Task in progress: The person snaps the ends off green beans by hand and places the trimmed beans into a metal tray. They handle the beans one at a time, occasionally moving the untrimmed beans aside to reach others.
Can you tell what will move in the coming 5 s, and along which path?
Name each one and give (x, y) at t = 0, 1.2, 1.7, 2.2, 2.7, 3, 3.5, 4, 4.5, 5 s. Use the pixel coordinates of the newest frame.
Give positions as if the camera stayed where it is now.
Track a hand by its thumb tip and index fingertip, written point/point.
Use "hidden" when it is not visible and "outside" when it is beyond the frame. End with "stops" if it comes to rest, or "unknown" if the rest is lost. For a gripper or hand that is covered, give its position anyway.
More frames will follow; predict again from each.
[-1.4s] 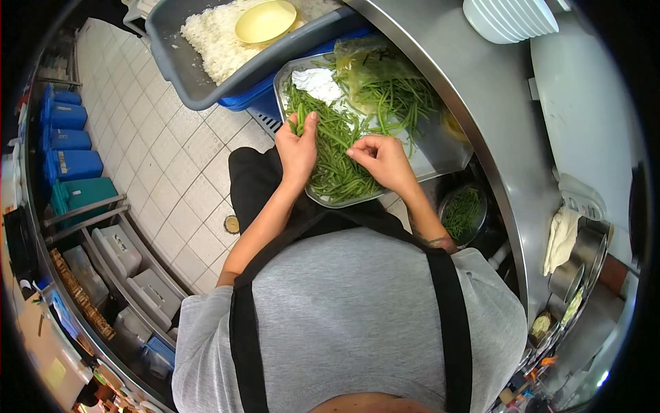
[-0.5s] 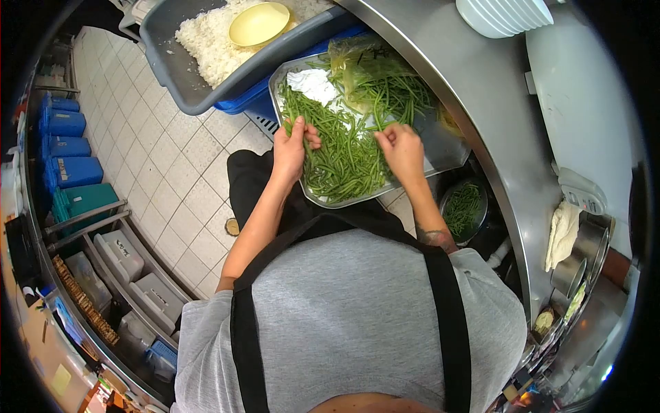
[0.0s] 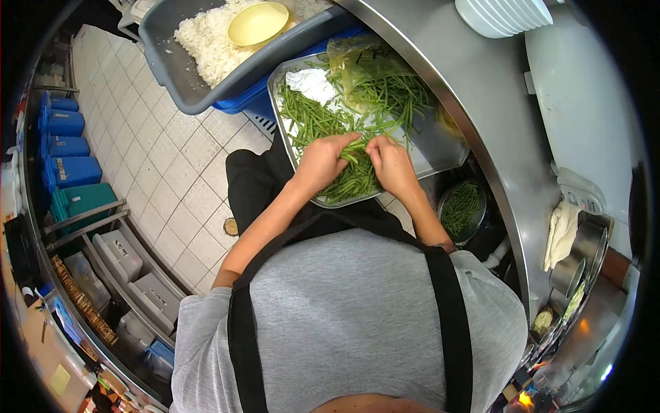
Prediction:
bunch of green beans: (348, 153) (293, 128) (293, 132) (306, 134) (342, 151) (307, 131) (304, 131) (292, 132) (313, 138) (348, 160)
green bean: (361, 145) (319, 144) (316, 142) hidden hidden hidden hidden hidden hidden hidden
green bean: hidden hidden hidden (372, 121) (353, 143) (337, 130) (329, 139) (314, 145) hidden hidden
green bean: hidden hidden hidden hidden hidden hidden hidden hidden (397, 144) (358, 153)
left hand: (350, 154)/(357, 138) (310, 118)/(317, 130) (302, 122)/(308, 134) (318, 124)/(326, 132) (338, 156)/(348, 143) (325, 122)/(334, 129) (322, 124)/(329, 129) (303, 121)/(307, 130) (330, 131)/(334, 137) (351, 160)/(362, 148)
right hand: (372, 147)/(375, 148) (343, 157)/(336, 153) (368, 126)/(360, 127) (377, 125)/(385, 130) (361, 145)/(364, 142) (354, 137)/(356, 136) (340, 149)/(340, 148) (346, 155)/(352, 158) (403, 145)/(405, 147) (369, 151)/(368, 154)

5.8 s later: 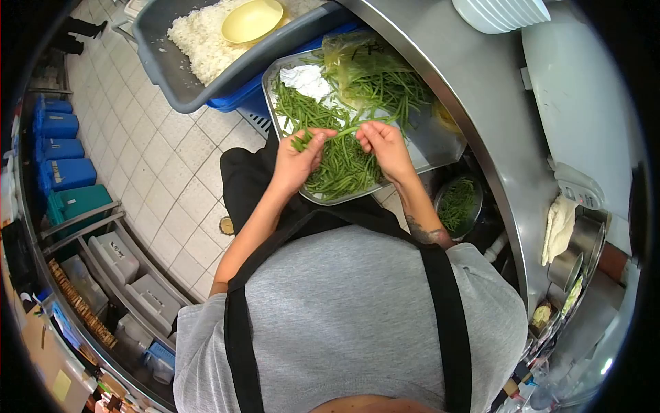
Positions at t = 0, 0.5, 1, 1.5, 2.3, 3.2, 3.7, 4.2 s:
bunch of green beans: (301, 142) (290, 139) (328, 145) (325, 146) (318, 155) (326, 144) stops
green bean: (343, 132) (312, 152) hidden hidden hidden hidden hidden hidden
green bean: hidden (368, 123) (374, 133) (349, 129) (331, 142) (352, 149) (341, 137) (343, 134)
left hand: (322, 134)/(332, 137) (296, 118)/(302, 139) (346, 147)/(340, 140) (345, 139)/(345, 144) (337, 146)/(332, 147) (348, 146)/(348, 142) (333, 147)/(328, 144) (343, 146)/(345, 146)
right hand: (359, 128)/(354, 138) (380, 133)/(377, 125) (387, 134)/(389, 131) (354, 135)/(352, 137) (337, 134)/(335, 139) (359, 137)/(355, 124) (357, 133)/(359, 133) (358, 125)/(352, 126)

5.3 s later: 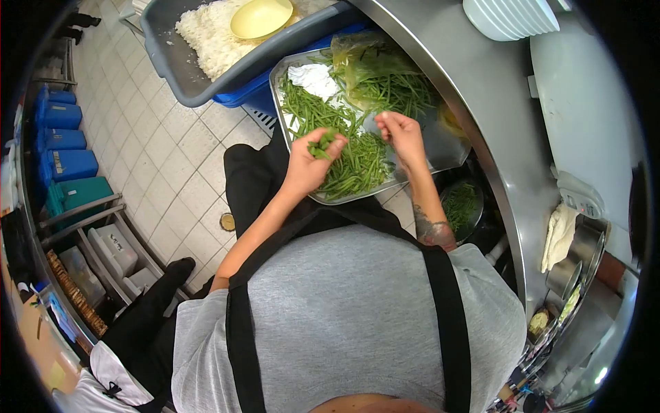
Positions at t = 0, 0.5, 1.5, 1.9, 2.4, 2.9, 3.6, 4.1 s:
bunch of green beans: (321, 146) (303, 138) (330, 143) (333, 145) (290, 125) (295, 129) (294, 126) (312, 142)
green bean: hidden (354, 128) (346, 134) (341, 131) (327, 132) (326, 134) hidden hidden
left hand: (342, 145)/(343, 141) (318, 127)/(326, 134) (347, 142)/(345, 138) (345, 142)/(341, 140) (305, 113)/(313, 118) (311, 118)/(318, 121) (309, 118)/(314, 121) (314, 121)/(322, 127)
right hand: (391, 111)/(384, 115) (360, 132)/(360, 128) (360, 134)/(356, 126) (351, 128)/(350, 126) (348, 138)/(345, 132) (339, 143)/(339, 136) (331, 176)/(330, 169) (353, 182)/(369, 179)

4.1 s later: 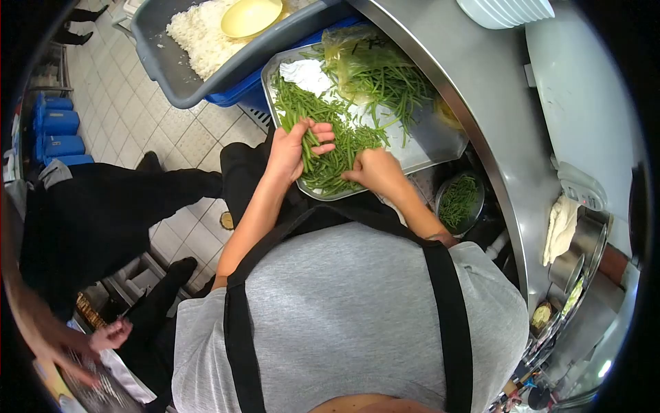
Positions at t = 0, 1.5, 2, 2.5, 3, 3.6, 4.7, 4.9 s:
bunch of green beans: (304, 138) (321, 139) (316, 136) (294, 128) (307, 138) (305, 132) (316, 133) (311, 131)
green bean: hidden (348, 135) (344, 151) (328, 134) hidden hidden hidden hidden
green bean: hidden hidden hidden hidden hidden (369, 117) (333, 124) (330, 124)
left hand: (306, 117)/(314, 123) (333, 147)/(327, 143) (341, 136)/(347, 142) (313, 116)/(320, 118) (326, 131)/(322, 138) (319, 119)/(324, 125) (337, 131)/(335, 138) (333, 125)/(333, 136)
right hand: (349, 177)/(365, 173) (368, 136)/(367, 132) (362, 110)/(361, 107) (345, 146)/(345, 146) (329, 171)/(332, 170) (371, 124)/(381, 120) (342, 127)/(344, 124) (341, 122)/(345, 121)

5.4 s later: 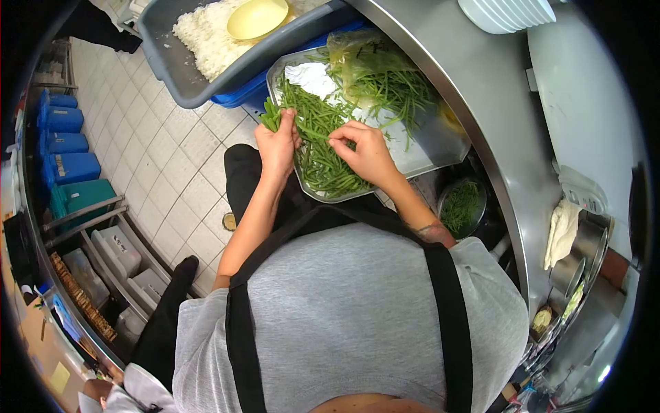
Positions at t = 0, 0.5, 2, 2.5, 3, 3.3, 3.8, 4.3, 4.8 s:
bunch of green beans: (273, 119) (296, 127) (325, 140) (320, 137) (320, 138) (295, 128) (300, 134) (309, 145) (327, 137)
left hand: (291, 109)/(296, 115) (312, 120)/(315, 130) (337, 145)/(334, 139) (333, 138)/(331, 133) (334, 138)/(328, 134) (317, 120)/(318, 129) (322, 124)/(324, 129) (306, 122)/(312, 131) (351, 138)/(348, 139)
right hand: (334, 143)/(334, 140) (327, 166)/(326, 161) (357, 130)/(357, 129) (352, 125)/(349, 125) (348, 133)/(342, 137) (350, 127)/(346, 126) (355, 120)/(344, 128) (396, 121)/(407, 125) (397, 138)/(399, 141)

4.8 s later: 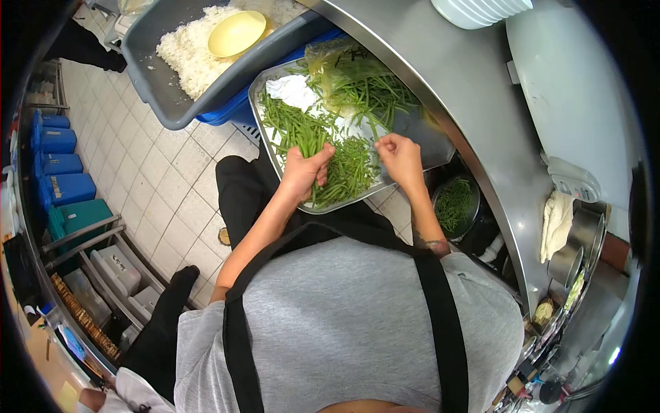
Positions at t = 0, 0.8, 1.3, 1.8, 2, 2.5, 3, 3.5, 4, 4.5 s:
bunch of green beans: (308, 150) (292, 142) (271, 140) (305, 153) (302, 154) (292, 159) (294, 155) (324, 162) (285, 148) (284, 151)
green bean: (374, 132) (332, 145) hidden hidden hidden hidden hidden hidden hidden hidden
green bean: hidden hidden hidden hidden hidden hidden (384, 117) (334, 157) (314, 157) (315, 147)
left hand: (332, 149)/(330, 150) (316, 136)/(317, 130) (292, 128)/(295, 127) (322, 156)/(318, 162) (321, 158)/(319, 166) (289, 136)/(299, 139) (287, 133)/(298, 132) (326, 170)/(325, 157) (306, 140)/(312, 143) (298, 137)/(304, 136)
right hand: (379, 144)/(382, 147) (345, 152)/(339, 159) (331, 171)/(331, 171) (339, 151)/(335, 141) (337, 157)/(336, 151) (338, 162)/(340, 155) (382, 128)/(389, 129) (342, 163)/(346, 159) (329, 163)/(328, 159) (329, 152)/(327, 159)

